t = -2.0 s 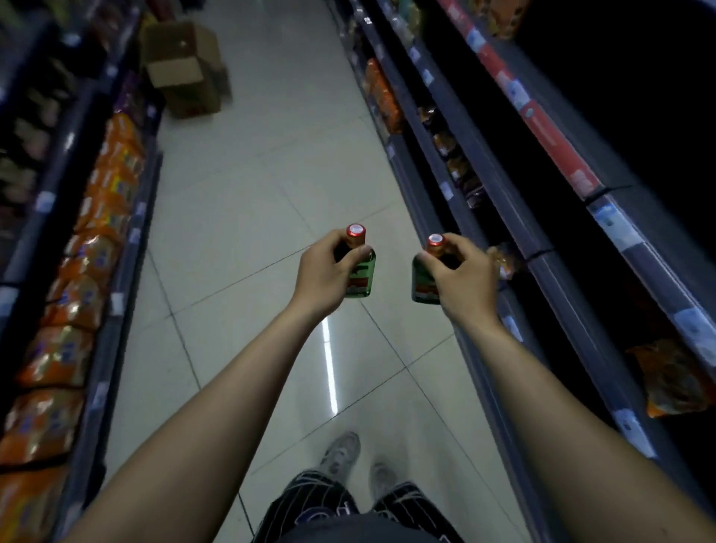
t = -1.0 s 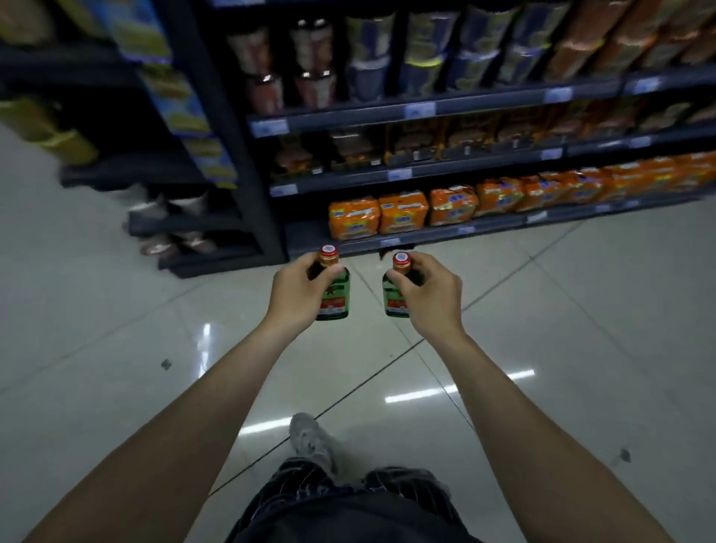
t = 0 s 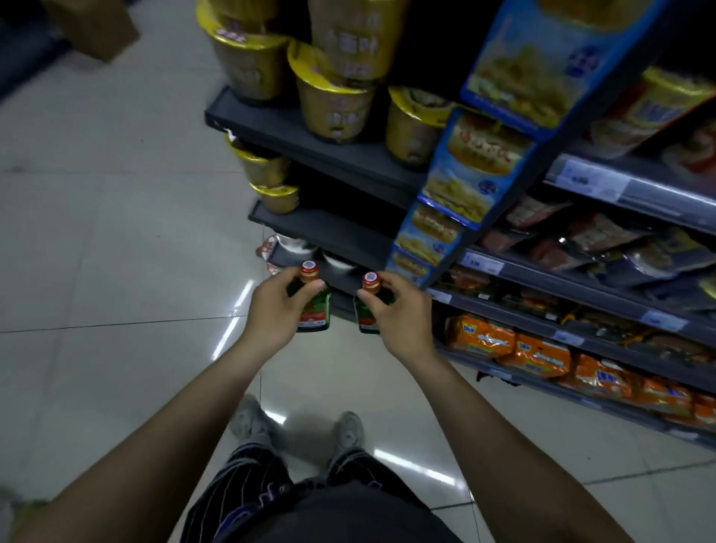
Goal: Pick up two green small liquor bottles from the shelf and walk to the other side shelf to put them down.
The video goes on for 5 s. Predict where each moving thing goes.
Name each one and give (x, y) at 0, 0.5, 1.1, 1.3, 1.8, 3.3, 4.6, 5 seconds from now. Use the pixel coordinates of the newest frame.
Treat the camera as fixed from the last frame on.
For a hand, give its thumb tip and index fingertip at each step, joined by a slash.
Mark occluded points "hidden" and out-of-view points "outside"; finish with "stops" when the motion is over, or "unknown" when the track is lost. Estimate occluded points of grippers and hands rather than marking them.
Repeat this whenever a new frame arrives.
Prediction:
small green liquor bottle: (312, 303) (123, 218) (1, 63) outside outside outside hidden hidden
small green liquor bottle: (367, 309) (194, 223) (75, 78) (36, 37) outside outside hidden hidden
left hand: (318, 280)/(317, 280) (143, 205)/(140, 205) (22, 64)/(19, 64) outside outside outside unknown
right hand: (361, 291)/(372, 279) (194, 215)/(202, 204) (81, 80)/(82, 69) (42, 40)/(44, 29) outside outside unknown

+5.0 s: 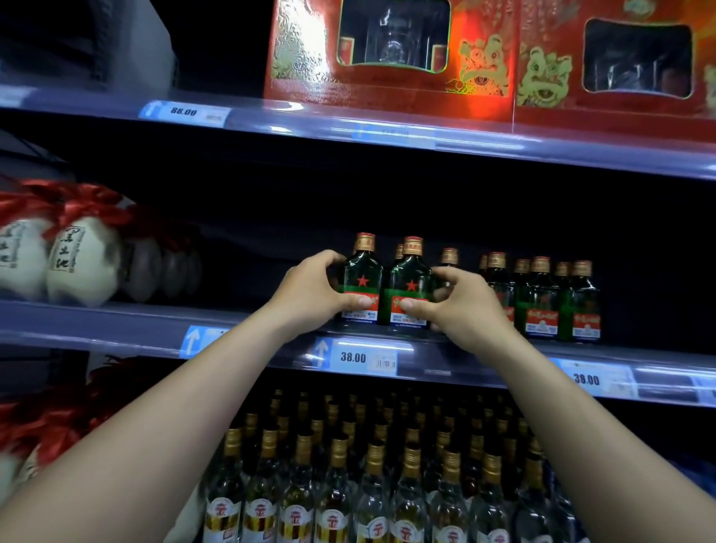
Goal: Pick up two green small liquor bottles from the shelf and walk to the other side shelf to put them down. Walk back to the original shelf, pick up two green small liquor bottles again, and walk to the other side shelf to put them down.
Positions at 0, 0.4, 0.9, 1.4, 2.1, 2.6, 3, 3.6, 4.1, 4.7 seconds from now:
small green liquor bottle: (361, 284) (360, 284) (366, 288) (356, 315) hidden hidden hidden hidden hidden hidden
small green liquor bottle: (408, 288) (408, 288) (418, 294) (408, 318) hidden hidden hidden hidden hidden hidden
left hand: (375, 301)/(348, 261) (371, 302)/(346, 260) (375, 303)/(343, 263) outside unknown
right hand: (399, 302)/(432, 263) (398, 303)/(433, 264) (416, 308)/(442, 270) outside unknown

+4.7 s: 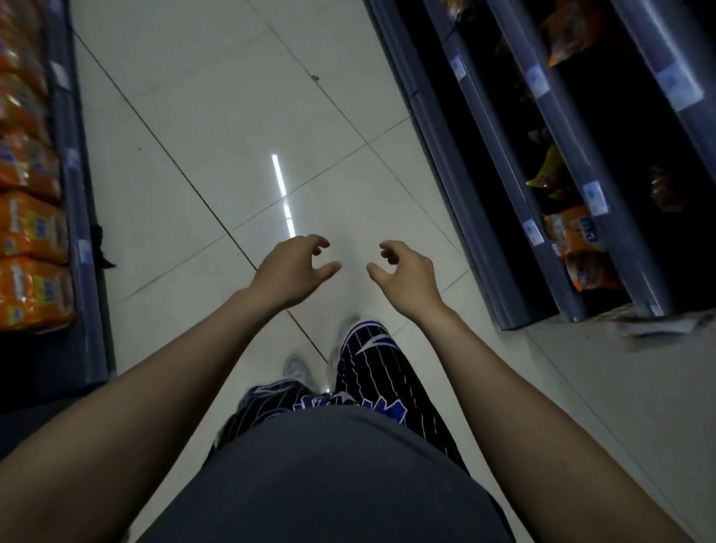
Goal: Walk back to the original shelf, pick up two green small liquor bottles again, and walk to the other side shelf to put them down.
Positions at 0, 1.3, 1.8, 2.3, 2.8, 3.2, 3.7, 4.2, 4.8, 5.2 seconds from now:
small green liquor bottle: hidden hidden hidden hidden hidden hidden hidden hidden (703, 331) outside
small green liquor bottle: hidden hidden hidden hidden hidden hidden hidden hidden (559, 376) outside
left hand: (339, 263)/(325, 244) outside outside unknown
right hand: (369, 264)/(381, 245) outside outside unknown

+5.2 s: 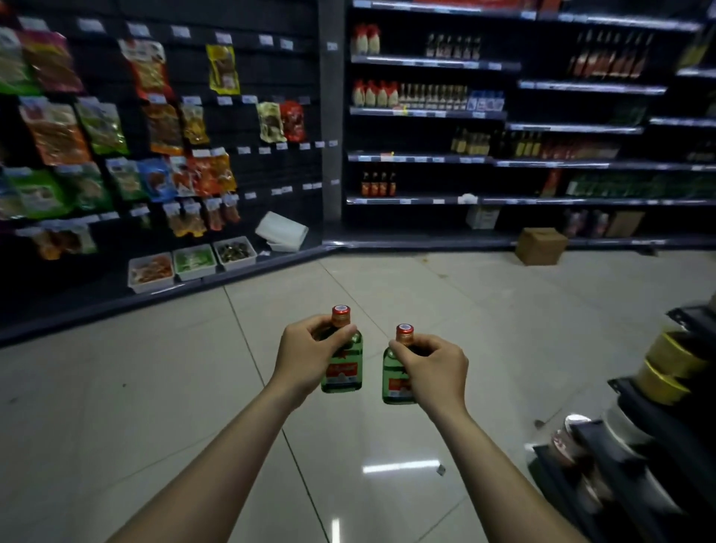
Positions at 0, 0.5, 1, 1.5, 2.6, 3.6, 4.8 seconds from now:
small green liquor bottle: (342, 357) (404, 243) (424, 186) (439, 153) (447, 109) (457, 44) (452, 49)
small green liquor bottle: (401, 372) (437, 255) (447, 193) (455, 154) (458, 108) (468, 47) (462, 49)
left hand: (353, 326)/(351, 324) (409, 226)/(408, 225) (429, 174)/(428, 174) (444, 143)/(443, 144) (450, 102)/(449, 103) (461, 34)/(460, 36) (455, 38)/(454, 36)
right hand: (393, 341)/(397, 346) (433, 239)/(437, 241) (443, 181)/(445, 184) (452, 147)/(454, 149) (454, 103)/(455, 105) (466, 35)/(469, 40) (460, 50)/(465, 42)

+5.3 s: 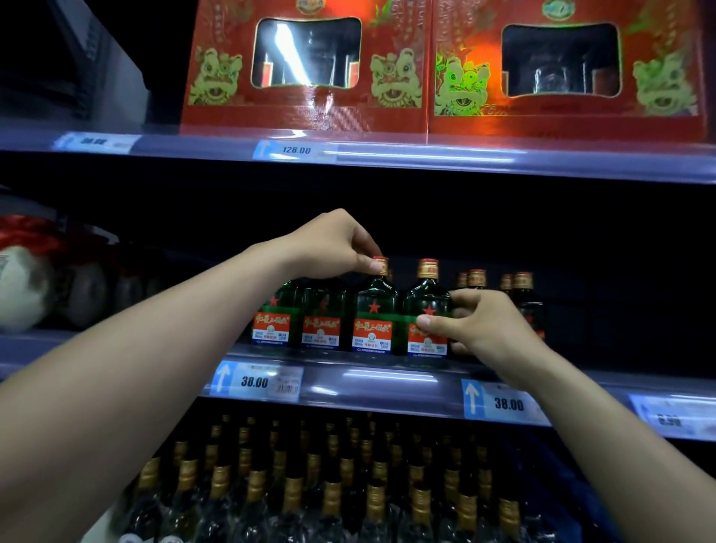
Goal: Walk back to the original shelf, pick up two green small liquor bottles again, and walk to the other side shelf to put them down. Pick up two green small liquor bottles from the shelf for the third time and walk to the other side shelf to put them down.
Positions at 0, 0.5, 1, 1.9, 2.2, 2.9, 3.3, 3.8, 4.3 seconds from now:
small green liquor bottle: (376, 312) (378, 312) (361, 328) hidden hidden hidden hidden hidden hidden
small green liquor bottle: (427, 315) (431, 315) (420, 332) hidden hidden hidden hidden hidden hidden
left hand: (380, 267)/(380, 258) (378, 281)/(371, 243) (207, 499)/(204, 432) unknown
right hand: (419, 319)/(446, 282) (432, 324)/(457, 282) (317, 510)/(342, 448) unknown

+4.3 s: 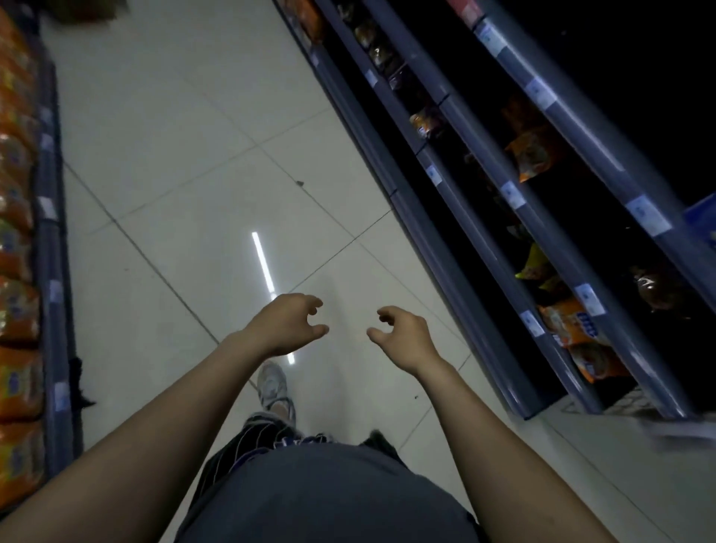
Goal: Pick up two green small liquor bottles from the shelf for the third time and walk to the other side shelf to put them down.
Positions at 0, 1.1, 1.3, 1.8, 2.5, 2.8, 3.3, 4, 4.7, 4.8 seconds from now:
left hand: (327, 326)/(319, 300) outside outside outside outside outside outside unknown
right hand: (369, 332)/(378, 313) (573, 12)/(589, 11) outside outside outside unknown

